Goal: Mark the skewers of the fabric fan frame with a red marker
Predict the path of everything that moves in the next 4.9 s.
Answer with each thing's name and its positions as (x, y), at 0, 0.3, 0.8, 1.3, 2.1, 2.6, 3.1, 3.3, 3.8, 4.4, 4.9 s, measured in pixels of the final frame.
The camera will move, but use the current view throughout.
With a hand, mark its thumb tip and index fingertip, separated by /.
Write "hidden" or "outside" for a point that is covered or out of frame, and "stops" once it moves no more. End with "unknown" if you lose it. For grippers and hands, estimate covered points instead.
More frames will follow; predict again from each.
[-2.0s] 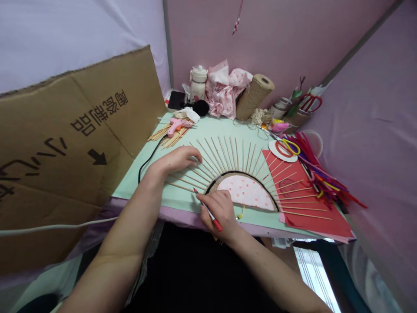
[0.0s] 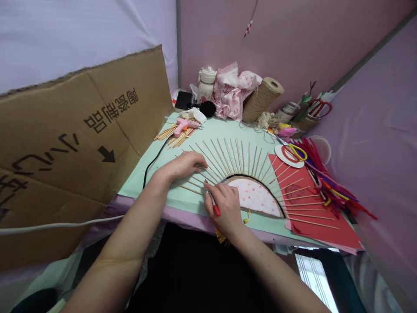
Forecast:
red marker: (212, 199) (213, 199) (213, 197) (212, 195) (211, 194) (212, 194) (211, 194) (212, 195) (244, 174) (224, 165) (225, 166)
clear plastic ruler: (204, 176) (204, 175) (205, 175) (205, 174) (204, 175) (205, 175) (204, 174) (205, 174) (209, 174) (209, 169) (207, 165)
left hand: (201, 171)/(206, 169) (201, 171)/(206, 169) (202, 170)/(206, 170) (202, 171)/(206, 170) (202, 171)/(206, 170) (202, 171)/(206, 170) (202, 171)/(206, 170) (202, 171)/(206, 170) (202, 168)/(207, 168) (202, 165)/(210, 164) (201, 154)/(198, 150)
right hand: (207, 193)/(204, 185) (209, 193)/(205, 186) (208, 191)/(205, 183) (207, 189)/(204, 182) (207, 189)/(204, 182) (207, 188)/(205, 182) (207, 189)/(205, 182) (207, 189)/(204, 183) (235, 172)/(232, 165) (217, 170)/(216, 164) (218, 171)/(217, 164)

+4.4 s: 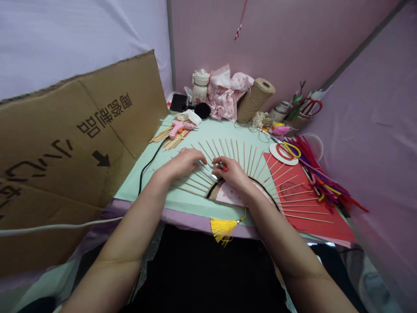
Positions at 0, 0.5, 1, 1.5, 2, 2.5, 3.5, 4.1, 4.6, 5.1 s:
red marker: (219, 165) (221, 166) (222, 165) (223, 164) (219, 192) (210, 190) (210, 189) (210, 190) (210, 189) (235, 178)
left hand: (198, 166)/(205, 165) (197, 155)/(193, 152) (196, 156)/(193, 154) (198, 159)/(193, 156) (198, 158)/(193, 154) (198, 159)/(194, 154) (199, 159)/(194, 155) (199, 159)/(193, 155) (199, 159)/(194, 155) (199, 156)/(194, 150)
right hand: (213, 170)/(211, 164) (214, 171)/(212, 164) (214, 171)/(213, 164) (216, 169)/(214, 160) (211, 188)/(207, 183) (207, 188)/(204, 182) (207, 187)/(204, 180) (206, 187)/(204, 182) (206, 187)/(204, 182) (231, 178)/(226, 170)

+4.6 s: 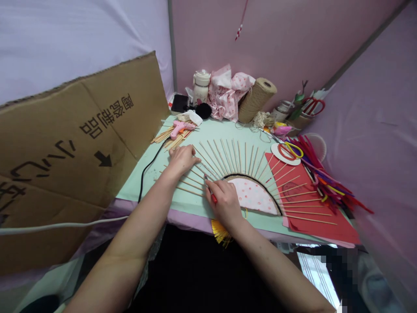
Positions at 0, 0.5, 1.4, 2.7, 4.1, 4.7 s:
red marker: (210, 190) (236, 178) (228, 173) (235, 173) (236, 172) (231, 173)
clear plastic ruler: (203, 166) (207, 165) (210, 164) stops
left hand: (200, 159)/(195, 155) (200, 156)/(195, 151) (203, 155)/(199, 150) stops
right hand: (207, 187)/(205, 182) (232, 178)/(227, 171) (220, 179)/(220, 169) (230, 172)/(226, 167) (232, 171)/(228, 165) (222, 179)/(223, 168)

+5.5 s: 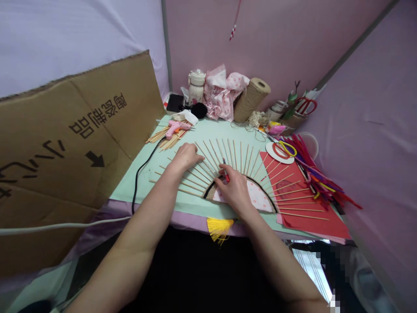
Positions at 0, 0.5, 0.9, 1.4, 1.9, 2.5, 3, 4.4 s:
red marker: (225, 173) (226, 173) (226, 173) (231, 170) (237, 171) (218, 187) (210, 186) (210, 185)
right hand: (218, 178)/(218, 166) (218, 178)/(218, 166) (218, 177)/(218, 166) (224, 173)/(223, 163) (232, 170)/(228, 163) (212, 184)/(208, 179) (206, 185)/(203, 178) (206, 185)/(203, 178)

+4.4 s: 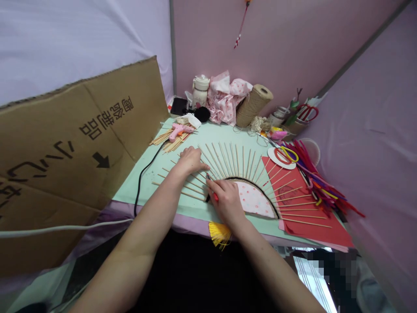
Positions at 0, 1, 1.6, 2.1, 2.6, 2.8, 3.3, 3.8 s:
red marker: (212, 189) (214, 189) (215, 189) (233, 176) (235, 175) stops
left hand: (209, 167)/(200, 156) (209, 167)/(200, 156) (209, 168)/(200, 156) (209, 166)/(202, 153) (213, 163)/(205, 149) (214, 164)/(207, 149) stops
right hand: (208, 188)/(206, 181) (209, 188)/(206, 181) (209, 188)/(206, 181) (227, 178)/(223, 172) (230, 176)/(225, 170) stops

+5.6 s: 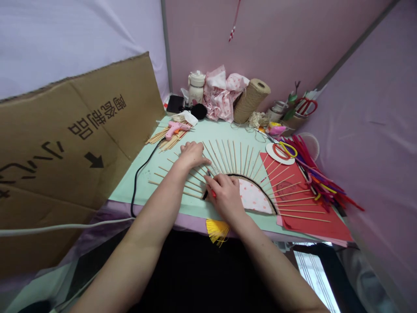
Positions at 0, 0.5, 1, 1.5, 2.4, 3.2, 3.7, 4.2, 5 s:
red marker: (212, 185) (210, 184) (211, 183) (211, 183) (210, 184) (210, 183) (211, 183) (234, 171) (236, 169)
right hand: (208, 184)/(203, 177) (207, 185)/(203, 176) (207, 184)/(204, 176) (207, 183)/(203, 176) (206, 183)/(204, 176) (207, 183)/(204, 176) (207, 183)/(204, 175) (228, 173)/(222, 163) (231, 168)/(225, 164)

